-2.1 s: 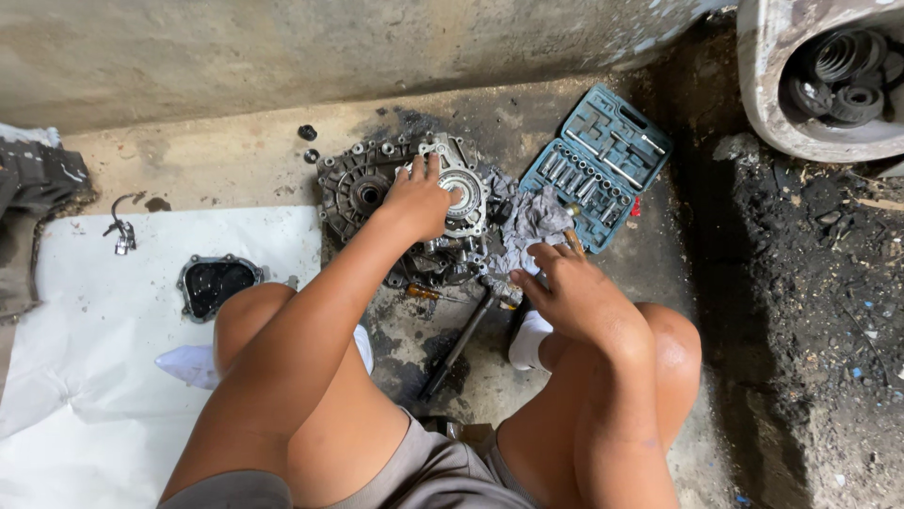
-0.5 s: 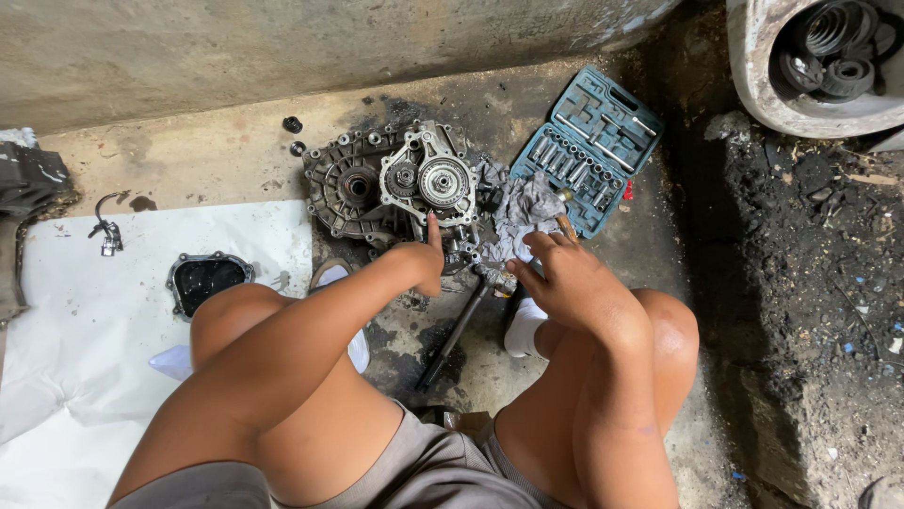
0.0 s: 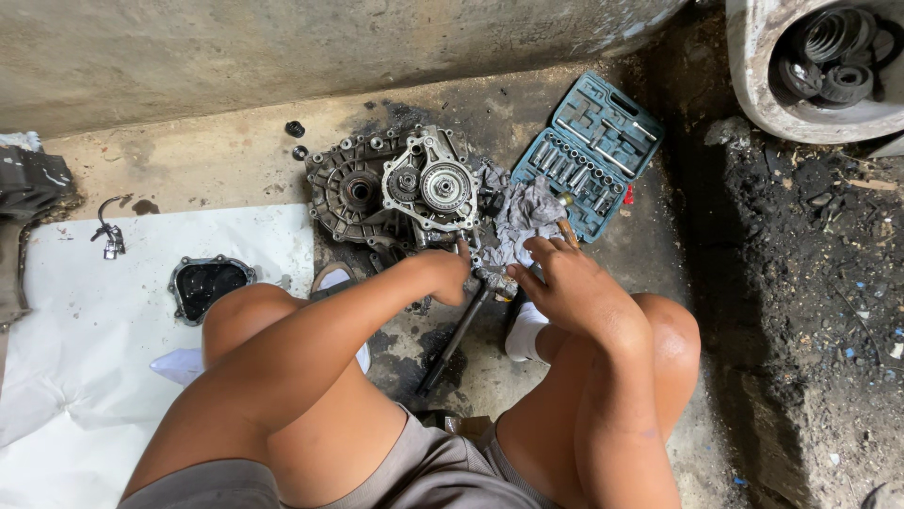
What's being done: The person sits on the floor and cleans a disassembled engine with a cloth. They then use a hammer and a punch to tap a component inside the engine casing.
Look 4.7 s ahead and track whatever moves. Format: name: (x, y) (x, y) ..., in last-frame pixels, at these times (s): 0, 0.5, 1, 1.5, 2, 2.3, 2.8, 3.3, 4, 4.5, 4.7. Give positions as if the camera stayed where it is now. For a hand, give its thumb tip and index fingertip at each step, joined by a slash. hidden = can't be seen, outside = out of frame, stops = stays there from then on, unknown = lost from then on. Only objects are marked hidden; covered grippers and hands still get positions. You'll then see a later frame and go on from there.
left hand: (451, 293)/(457, 236) (426, 284)/(436, 218) (414, 276)/(427, 218) (409, 275)/(425, 222) (402, 280)/(413, 221) (405, 276)/(424, 217) (403, 272)/(426, 222) (377, 281)/(423, 219) (366, 291)/(415, 219) (415, 238)/(424, 221) (424, 229)/(423, 226)

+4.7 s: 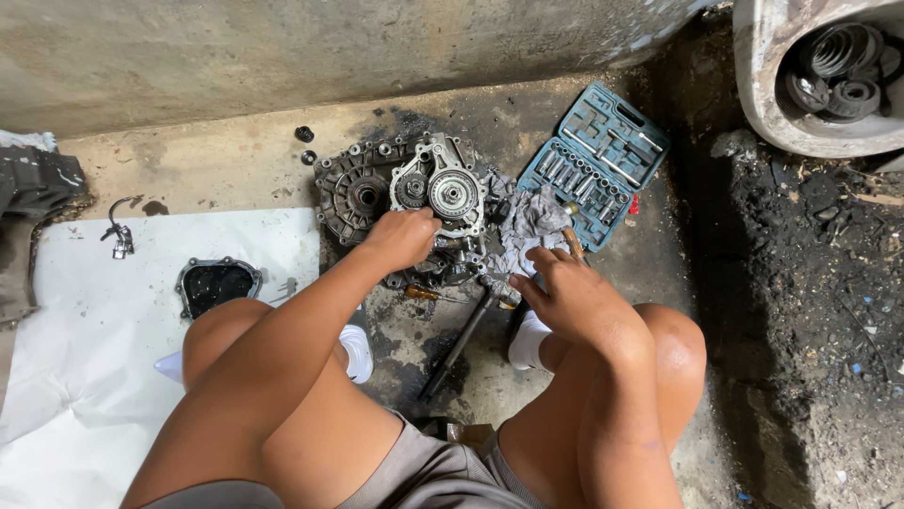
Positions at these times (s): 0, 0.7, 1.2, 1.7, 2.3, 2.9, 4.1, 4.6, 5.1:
left hand: (429, 237)/(427, 234) (421, 234)/(424, 233) (424, 237)/(425, 233) (417, 241)/(423, 238) (425, 239)/(428, 230) (421, 233)/(419, 225) (431, 232)/(430, 232) (428, 231)/(429, 222) (428, 228)/(416, 217)

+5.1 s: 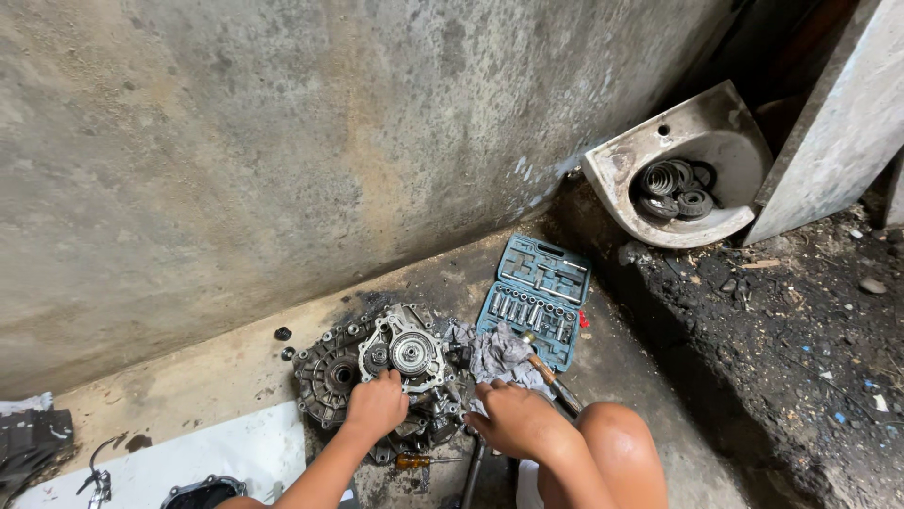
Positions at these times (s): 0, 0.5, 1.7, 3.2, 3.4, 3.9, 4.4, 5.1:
hammer with black handle: (475, 467) (475, 467) (475, 467) (481, 505) outside (534, 482) (639, 380) (539, 468)
amber-handled screwdriver (punch): (422, 461) (422, 461) (422, 461) (417, 457) (416, 453) (399, 463) (368, 410) (484, 376)
left hand: (402, 392)/(390, 384) (389, 392)/(389, 386) (391, 430)/(401, 383) (423, 452)/(425, 463) (422, 443)/(423, 462) (403, 448)/(413, 464) (382, 403)/(379, 410) (514, 380)/(499, 379)
right hand: (469, 420)/(484, 401) (467, 419)/(479, 396) (469, 418)/(478, 393) (465, 481)/(485, 481) (481, 470)/(480, 488) (518, 450)/(532, 457) (665, 360)/(624, 374) (554, 409)/(535, 445)

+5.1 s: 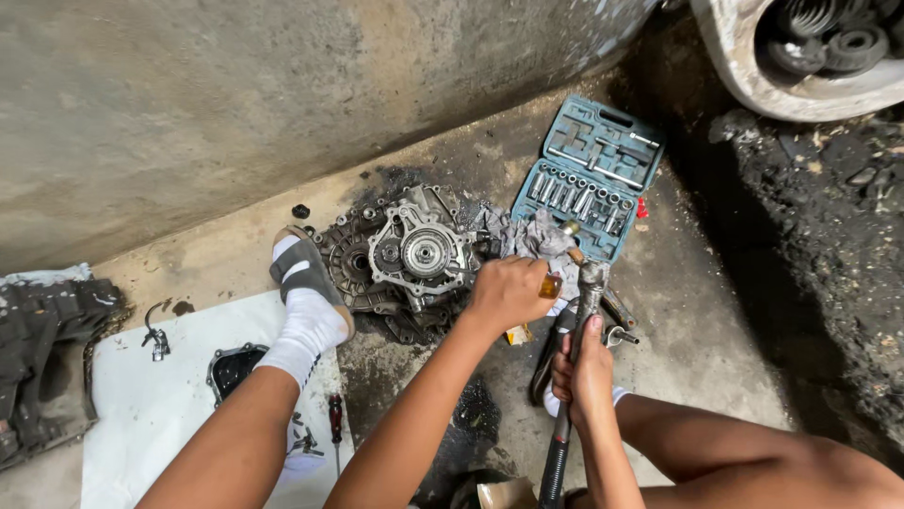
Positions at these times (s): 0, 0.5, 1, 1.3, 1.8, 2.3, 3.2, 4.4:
hammer with black handle: (571, 385) (555, 381) (557, 383) (558, 383) (558, 381) (601, 339) (579, 357) (619, 346)
amber-handled screwdriver (punch): (517, 280) (501, 281) (491, 259) (492, 256) (494, 255) stops
left hand: (554, 282)/(536, 280) (535, 276)/(517, 276) (538, 253)/(517, 254) (536, 249)/(516, 248) stops
right hand: (598, 318)/(570, 352) (573, 322)/(550, 355) (573, 322)/(549, 357) (571, 324)/(549, 357) (566, 322)/(548, 357) (622, 304)/(589, 340) (595, 301)/(571, 344) (653, 291)/(609, 335)

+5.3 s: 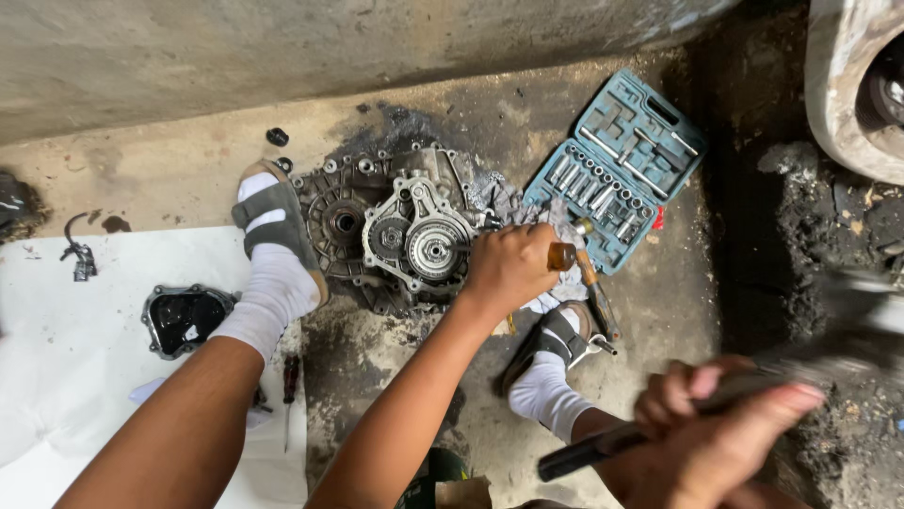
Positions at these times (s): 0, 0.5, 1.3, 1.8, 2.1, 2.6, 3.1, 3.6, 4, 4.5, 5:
hammer with black handle: (727, 397) (647, 398) (581, 395) (579, 395) (580, 399) (577, 402) (569, 424) (584, 417) (560, 409) (560, 403) (553, 406)
amber-handled screwdriver (punch): (518, 250) (533, 276) (519, 268) (514, 270) (512, 272) (509, 274) (505, 278) (499, 275) (503, 284) (501, 278) (501, 277)
left hand: (553, 248)/(539, 251) (576, 284)/(568, 273) (556, 280)/(544, 271) (558, 271)/(546, 270) (549, 278)/(541, 275) (541, 286)/(536, 275) (539, 282)/(528, 288) (538, 288)/(526, 282) (558, 314)/(529, 292) (535, 288)/(531, 285) (550, 296)/(531, 283)
right hand: (821, 398)/(696, 398) (711, 354)/(643, 381) (624, 343)/(577, 380) (619, 342)/(576, 379) (618, 344)/(574, 382) (610, 347)/(569, 385) (606, 382)/(566, 411) (637, 394)/(579, 412) (609, 391)/(552, 412) (605, 382)/(552, 406) (587, 367)/(547, 397)

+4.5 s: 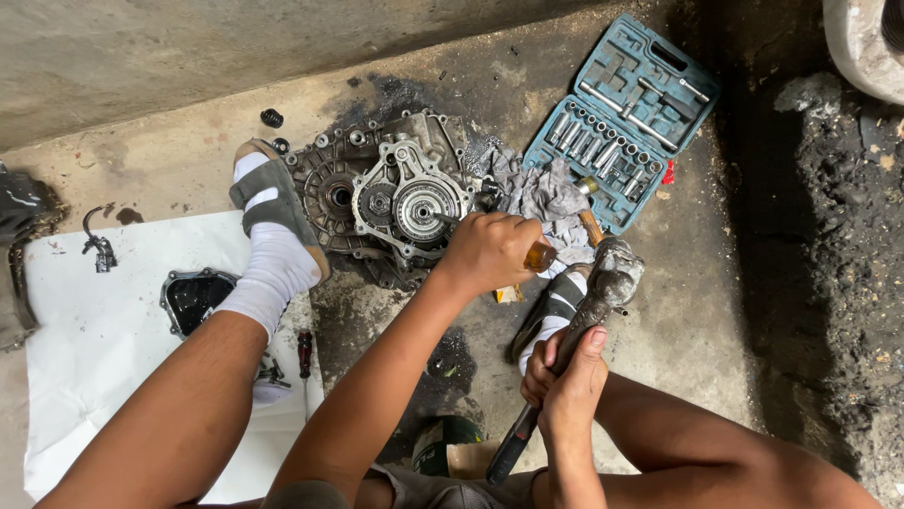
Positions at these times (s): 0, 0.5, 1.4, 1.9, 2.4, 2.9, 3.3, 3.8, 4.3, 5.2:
hammer with black handle: (561, 358) (556, 361) (680, 379) (558, 352) (570, 363) (641, 367) (603, 360) (583, 358) (562, 353) (652, 368)
amber-handled screwdriver (punch): (497, 238) (497, 236) (505, 241) (504, 233) (499, 237) (507, 236) (505, 234) (508, 231) (505, 225) (521, 251)
left hand: (534, 246)/(528, 242) (549, 252)/(528, 240) (546, 242)/(533, 247) (543, 233)/(531, 235) (539, 244)/(528, 238) (536, 241)/(530, 244) (530, 242)/(529, 238) (528, 231)/(528, 233) (545, 225)/(532, 225) (566, 255)/(546, 258)
right hand: (605, 333)/(554, 361) (588, 320)/(550, 354) (740, 392)/(643, 382) (594, 316)/(554, 347) (600, 310)/(562, 347) (710, 345)/(632, 362) (659, 327)/(596, 354) (628, 321)/(577, 355) (591, 307)/(558, 351) (728, 341)/(641, 359)

